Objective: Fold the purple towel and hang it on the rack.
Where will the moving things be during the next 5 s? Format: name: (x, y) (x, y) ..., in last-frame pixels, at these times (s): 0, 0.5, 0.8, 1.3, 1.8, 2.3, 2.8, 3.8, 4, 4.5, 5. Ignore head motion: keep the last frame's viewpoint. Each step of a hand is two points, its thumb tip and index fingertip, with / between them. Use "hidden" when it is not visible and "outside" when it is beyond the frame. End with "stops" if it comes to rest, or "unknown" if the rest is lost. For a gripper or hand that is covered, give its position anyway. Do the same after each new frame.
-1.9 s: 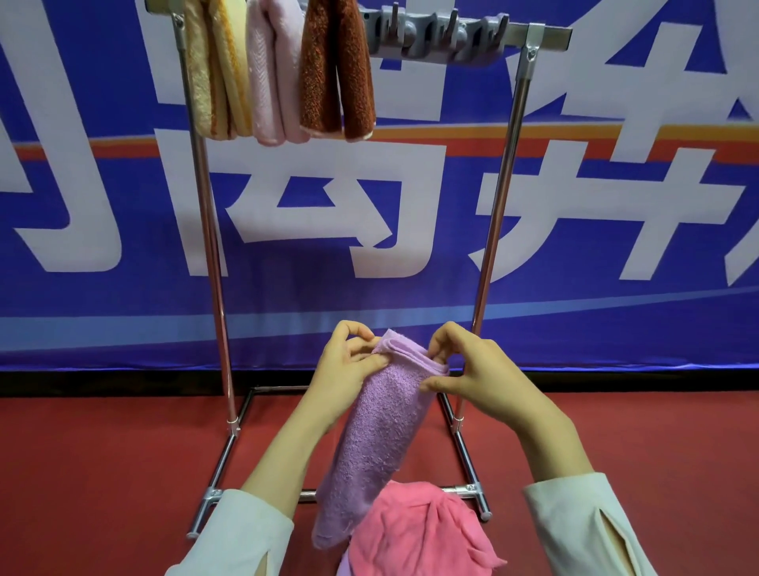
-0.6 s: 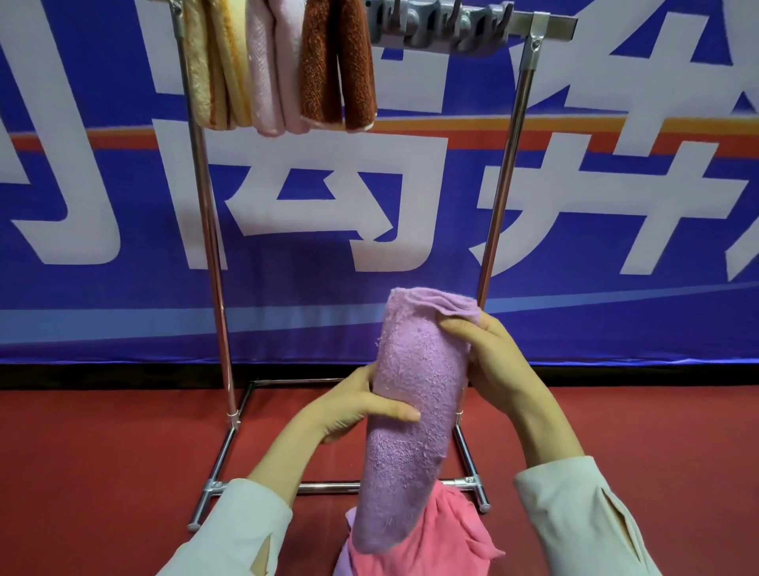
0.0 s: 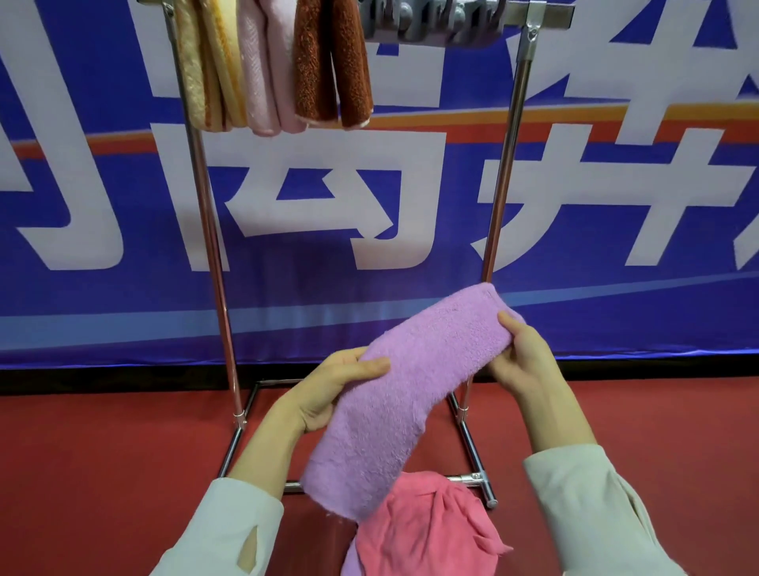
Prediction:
purple towel: (403, 386) (390, 388) (392, 380) (395, 371) (402, 368) (393, 363) (395, 370) (409, 382) (418, 385) (426, 383) (390, 369)
left hand: (390, 369)/(406, 363) (400, 330)/(405, 322) (396, 326)/(396, 324) (403, 319)/(395, 298) (401, 314)/(397, 294) (378, 305)/(393, 315) (383, 324)/(372, 326) (416, 369)/(412, 366) (415, 379)/(411, 388) (416, 403)/(420, 397) (402, 343)/(397, 327)
right hand: (492, 314)/(480, 302) (439, 315)/(408, 333) (413, 352)/(417, 317) (410, 343)/(417, 324) (416, 305)/(416, 306) (406, 329)/(391, 322) (409, 332)/(408, 331) (422, 324)/(425, 319) (440, 328)/(439, 331) (451, 332)/(443, 330) (427, 315)/(426, 338)

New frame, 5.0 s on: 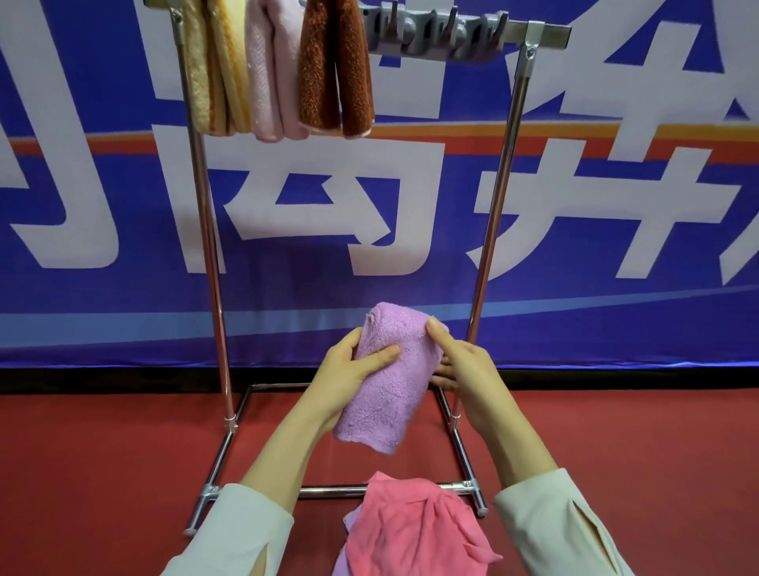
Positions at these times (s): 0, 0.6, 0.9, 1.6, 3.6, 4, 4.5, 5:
purple towel: (387, 375) (407, 375) (387, 396) (388, 415) (393, 95) stops
left hand: (399, 350)/(394, 334) (395, 327)/(399, 345) (377, 325)/(388, 335) (407, 369)/(412, 373) (372, 28)/(392, 35) (405, 60)/(387, 29) (369, 63)/(373, 63) (388, 123)/(389, 103)
right hand: (424, 323)/(422, 346) (412, 336)/(393, 332) (394, 352)/(381, 342) (403, 333)/(378, 358) (399, 31)/(399, 36) (391, 47)/(395, 47) (393, 42)/(397, 43) (397, 65)/(382, 84)

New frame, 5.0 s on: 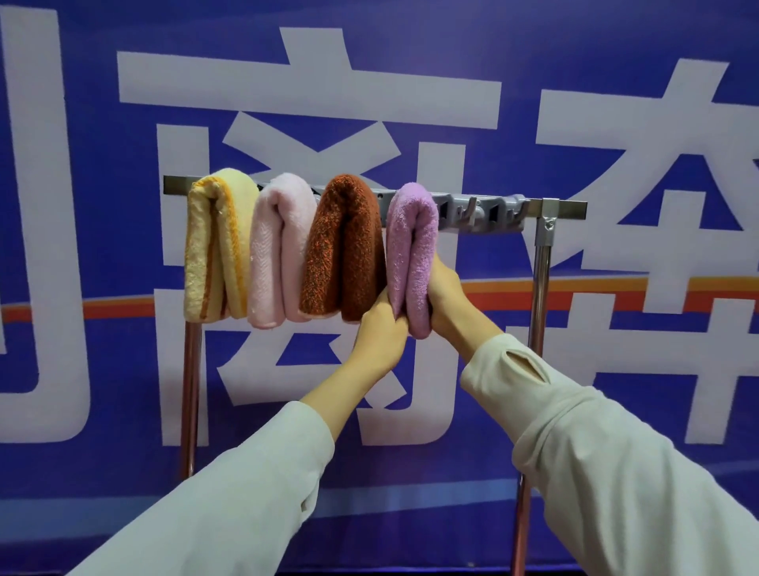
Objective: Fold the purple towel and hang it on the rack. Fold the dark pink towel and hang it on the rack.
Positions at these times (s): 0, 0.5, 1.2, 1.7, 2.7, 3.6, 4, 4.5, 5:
left hand: (407, 303)/(406, 280) (392, 391)/(393, 336) outside outside outside (446, 556)/(473, 542) outside outside outside
right hand: (414, 243)/(399, 261) (442, 308)/(426, 319) outside outside outside outside outside outside outside

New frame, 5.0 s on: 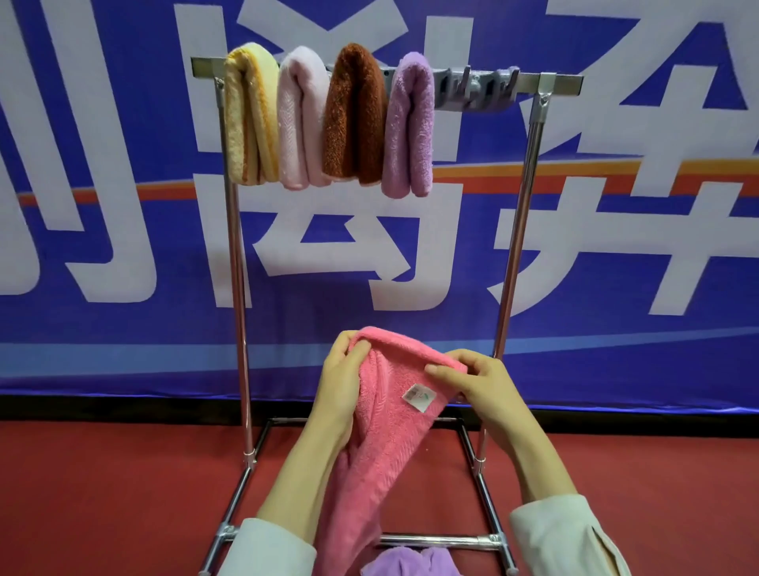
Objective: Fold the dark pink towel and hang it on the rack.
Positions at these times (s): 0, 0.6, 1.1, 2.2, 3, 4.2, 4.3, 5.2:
dark pink towel: (382, 430) (399, 463) (397, 456) (402, 449) (402, 451) (415, 476) (416, 480) (404, 460)
left hand: (370, 342)/(379, 341) (404, 370)/(404, 366) (395, 371)/(394, 385) (415, 365)/(423, 365) (415, 366)/(420, 358) (426, 366)/(429, 366) (422, 366)/(422, 367) (425, 368)/(432, 367)
right hand: (426, 368)/(427, 371) (423, 350)/(425, 344) (461, 341)/(455, 342) (399, 389)/(404, 366) (411, 379)/(412, 351) (411, 390)/(414, 376) (417, 386)/(417, 385) (452, 343)/(419, 347)

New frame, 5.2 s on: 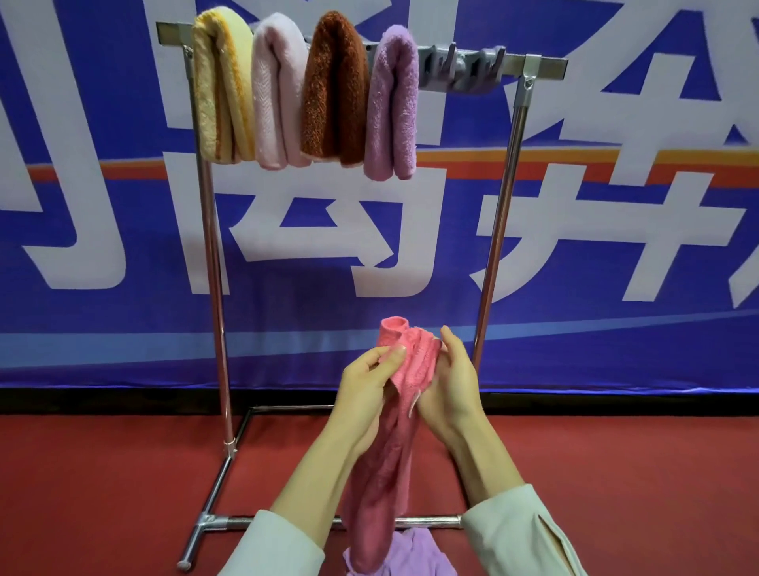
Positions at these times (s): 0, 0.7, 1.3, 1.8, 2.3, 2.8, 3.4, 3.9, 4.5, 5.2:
dark pink towel: (387, 445) (380, 466) (379, 451) (404, 461) (380, 457) (351, 442) (348, 414) (352, 428) (354, 440) (366, 425)
left hand: (408, 353)/(415, 352) (387, 361)/(385, 347) (386, 336)/(389, 334) (411, 358)/(416, 351) (367, 329)/(381, 343) (292, 301)/(309, 310) (297, 306)/(313, 315) (289, 308)/(306, 314) (284, 314)/(300, 328) (249, 334)/(262, 341)
right hand: (435, 328)/(402, 332) (378, 365)/(370, 329) (406, 343)/(417, 338) (411, 341)/(432, 351) (395, 350)/(407, 357) (404, 415)/(442, 423) (470, 412)/(464, 407) (469, 400)/(477, 403) (483, 395)/(479, 401) (473, 376)/(481, 352)

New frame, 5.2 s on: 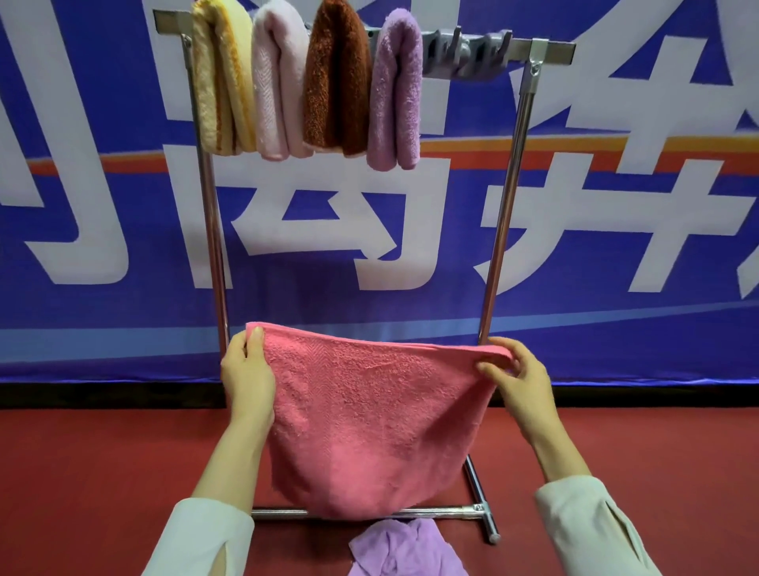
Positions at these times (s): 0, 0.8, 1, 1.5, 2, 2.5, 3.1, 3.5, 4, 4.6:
dark pink towel: (371, 418) (365, 435) (361, 452) (382, 421) (387, 438) (392, 453) (365, 458) (374, 460) (360, 462) (347, 448)
left hand: (253, 328)/(266, 335) (232, 332)/(246, 340) (225, 334)/(242, 341) (244, 330)/(255, 332) (272, 329)/(288, 342) (348, 334)/(345, 365) (392, 349)/(397, 356) (405, 370)/(419, 367) (390, 358)/(405, 350) (346, 350)/(356, 342)
right hand: (479, 368)/(486, 344) (468, 393)/(466, 382) (464, 404)/(455, 390) (496, 336)/(487, 338) (536, 330)/(525, 341) (450, 353)/(459, 367) (396, 365)/(397, 363) (392, 365)/(406, 369) (392, 373)/(400, 380) (419, 415)/(435, 423)

